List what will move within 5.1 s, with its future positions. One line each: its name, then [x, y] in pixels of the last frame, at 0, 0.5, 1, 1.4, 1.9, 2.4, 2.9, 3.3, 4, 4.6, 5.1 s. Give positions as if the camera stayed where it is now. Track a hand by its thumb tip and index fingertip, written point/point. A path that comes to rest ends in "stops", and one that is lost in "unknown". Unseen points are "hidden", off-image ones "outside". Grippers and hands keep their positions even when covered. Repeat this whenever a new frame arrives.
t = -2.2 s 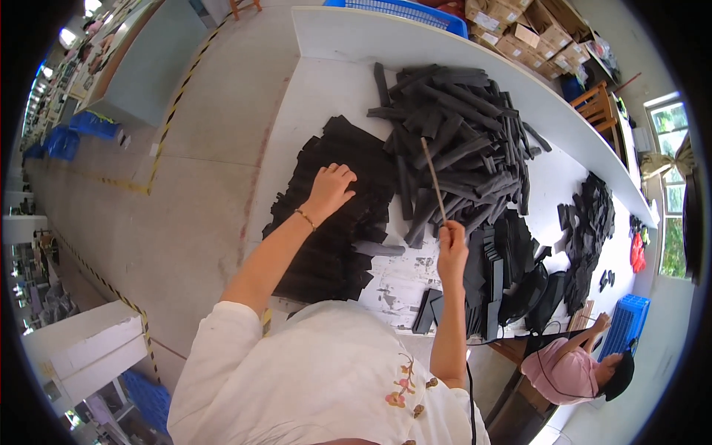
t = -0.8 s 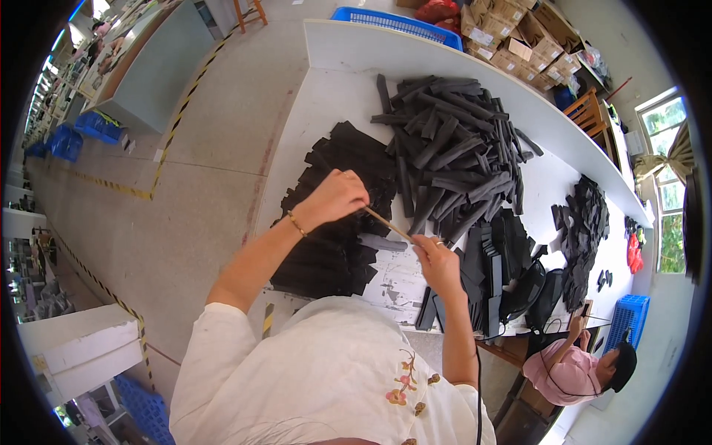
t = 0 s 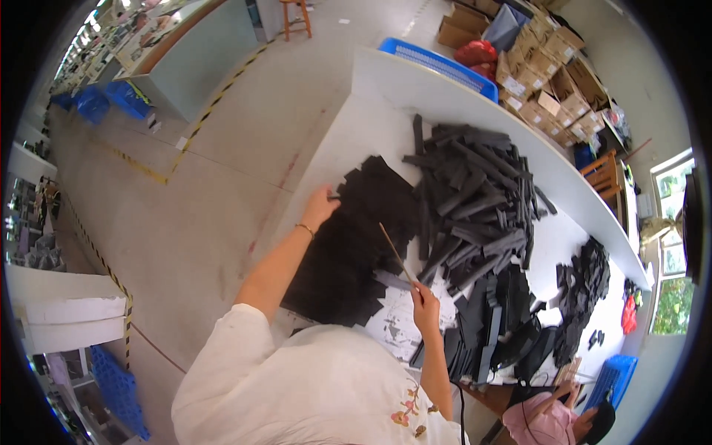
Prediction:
wooden turning stick: [398, 257] [396, 258] [404, 256] [398, 271] [374, 233] [366, 242] [377, 296] [382, 293] [398, 259] [522, 233] [482, 221]
dark fabric tube: [358, 210] [354, 208] [369, 225] [371, 237] [375, 238] [362, 241] [369, 255] [366, 243] [374, 278] [446, 273] [424, 274]
left hand: [335, 198]/[328, 183] [334, 209]/[328, 202] [353, 224]/[352, 217] [359, 236]/[362, 229] [386, 271]/[389, 258] [365, 236]/[374, 234] [366, 219]/[372, 224] [354, 222]/[363, 227] [357, 215]/[364, 223] [402, 315]/[396, 325] [400, 229]/[407, 232]
right hand: [414, 290]/[414, 283] [413, 293]/[414, 287] [430, 298]/[430, 289] [425, 303]/[424, 295] [388, 281]/[389, 267] [377, 289]/[380, 277] [382, 333]/[376, 329] [391, 337]/[384, 337] [376, 305]/[380, 304] [471, 259]/[461, 274] [450, 260]/[444, 278]

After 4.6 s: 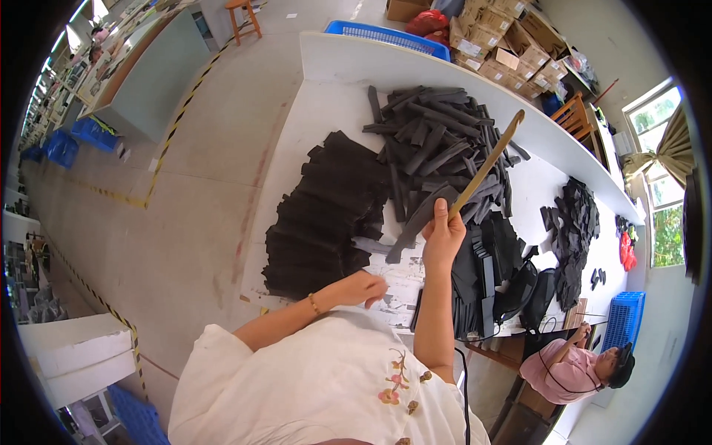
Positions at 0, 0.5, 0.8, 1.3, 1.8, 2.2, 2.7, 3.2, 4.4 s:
wooden turning stick: [486, 167] [444, 165] [523, 132] [396, 211] [377, 204] [343, 202] [354, 260] [374, 223] [413, 152]
dark fabric tube: [418, 221] [397, 228] [476, 148] [444, 157] stops
dark fabric tube: hidden hidden hidden [357, 178] [376, 197] [341, 201] [334, 220] [356, 225] [380, 222]
left hand: [385, 274]/[382, 286] [364, 189]/[372, 190] [387, 230]/[389, 224] [351, 178]/[352, 174] [381, 210]/[381, 202] [347, 202]/[354, 204] [328, 180]/[334, 193] [326, 186]/[336, 195] [376, 186]/[383, 189]
right hand: [440, 202]/[434, 220] [420, 209]/[419, 229] [504, 163]/[500, 168] [423, 239]/[424, 236] [391, 231]/[392, 223] [364, 239]/[367, 230] [375, 305]/[374, 308] [376, 263]/[386, 252] [404, 210]/[402, 217]

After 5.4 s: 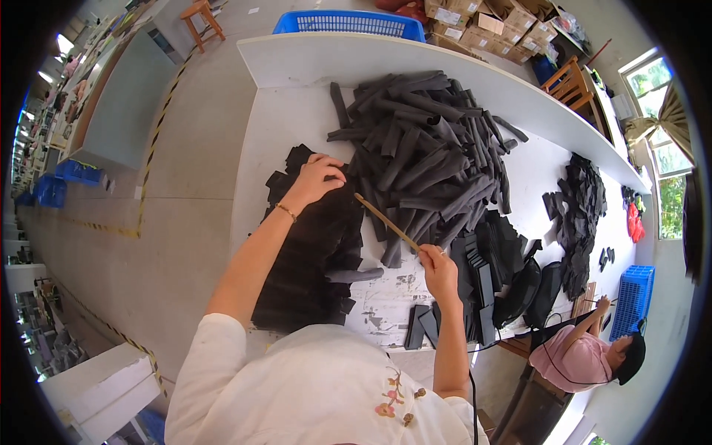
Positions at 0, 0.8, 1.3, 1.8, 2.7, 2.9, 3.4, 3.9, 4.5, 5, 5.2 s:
wooden turning stick: [389, 224] [318, 229] [332, 274] [357, 284] [349, 297] [340, 301] [350, 301] [355, 295] [348, 282] [339, 252] [340, 256]
dark fabric tube: [343, 187] [320, 232] [312, 247] [335, 247] [325, 253] [317, 258] [330, 251] [337, 259] [338, 252] [340, 258] [340, 260]
left hand: [340, 186]/[341, 181] [309, 223]/[319, 214] [301, 225]/[305, 230] [296, 233]/[322, 229] [322, 244]/[330, 258] [308, 235]/[316, 251] [321, 260]/[343, 252] [330, 268]/[336, 269] [338, 292]/[363, 285] [326, 260]/[338, 252] [329, 267]/[336, 261]
right hand: [424, 252]/[424, 249] [349, 270]/[349, 265] [345, 300]/[345, 293] [371, 324]/[369, 322] [362, 330]/[365, 326] [361, 339]/[365, 335] [365, 338]/[359, 342] [365, 329]/[362, 325] [356, 317]/[352, 313] [353, 310]/[354, 308] [357, 311]/[358, 307]

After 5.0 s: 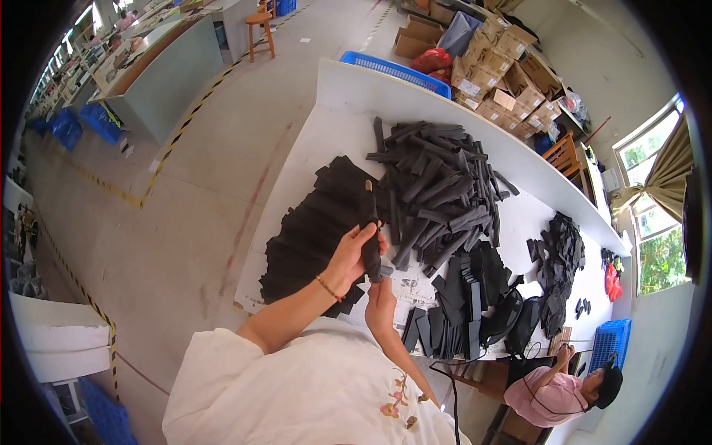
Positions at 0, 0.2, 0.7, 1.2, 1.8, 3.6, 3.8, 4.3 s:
wooden turning stick: [373, 230] [371, 235] [338, 290] [375, 217] [491, 173] [411, 225] [407, 223] [371, 220]
dark fabric tube: [372, 236] [370, 239] [320, 230] [362, 248] [416, 248] [480, 167] stops
dark fabric tube: hidden hidden hidden hidden hidden [373, 191] [372, 190] [371, 219]
left hand: [371, 223]/[378, 222] [371, 230]/[375, 229] [315, 182]/[319, 192] [343, 205]/[350, 214] [390, 282]/[388, 298] [373, 192]/[375, 190] [373, 191]/[376, 190] [369, 187]/[367, 174]
right hand: [374, 282]/[373, 282] [376, 285]/[375, 284] [372, 340]/[374, 338] [375, 259]/[377, 255] [454, 206]/[450, 211] [436, 251]/[436, 250] [433, 248]/[434, 247] [382, 259]/[382, 251]

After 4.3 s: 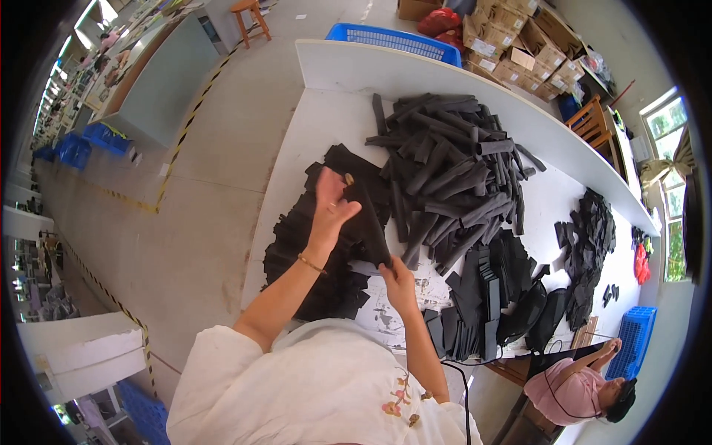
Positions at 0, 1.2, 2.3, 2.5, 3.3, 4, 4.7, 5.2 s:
wooden turning stick: [369, 222] [383, 281] [364, 297] [356, 309] [453, 255] [460, 202] [429, 219] [417, 216]
dark fabric tube: [368, 221] [374, 245] [357, 250] [349, 252] [388, 285] [413, 259] [388, 255] [387, 256]
left hand: [353, 196]/[352, 177] [379, 220]/[386, 215] [362, 223]/[368, 221] [350, 210]/[359, 206] [391, 229]/[399, 230] [388, 257]/[390, 235] [387, 231]/[391, 230] [365, 202]/[383, 210]
right hand: [382, 266]/[383, 257] [384, 317]/[384, 305] [364, 321]/[369, 321] [361, 343]/[365, 344] [413, 291]/[416, 296] [440, 228]/[436, 246] [405, 245]/[406, 244] [392, 258]/[395, 257]

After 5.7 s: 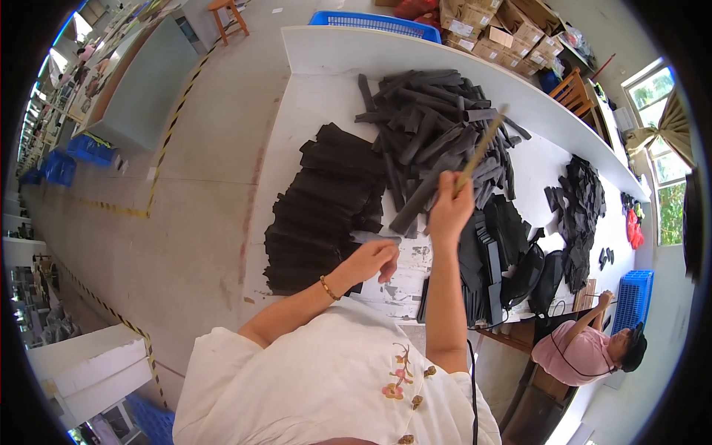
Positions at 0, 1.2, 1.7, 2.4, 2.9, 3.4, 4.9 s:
wooden turning stick: [479, 154] [407, 198] [376, 197] [356, 240] [380, 237] [368, 214] [374, 193]
dark fabric tube: hidden [365, 165] [369, 187] [336, 196] [327, 170] [358, 197] [357, 227]
left hand: [395, 251]/[391, 265] [365, 170]/[367, 164] [372, 183]/[365, 160] [333, 170]/[340, 174] [315, 148]/[321, 147] [361, 186]/[366, 185] [337, 182]/[341, 183]
right hand: [448, 172]/[447, 178] [431, 222]/[431, 217] [388, 231]/[387, 218] [367, 270]/[367, 270] [396, 272]/[395, 268] [377, 238]/[378, 237] [371, 232]/[374, 231]

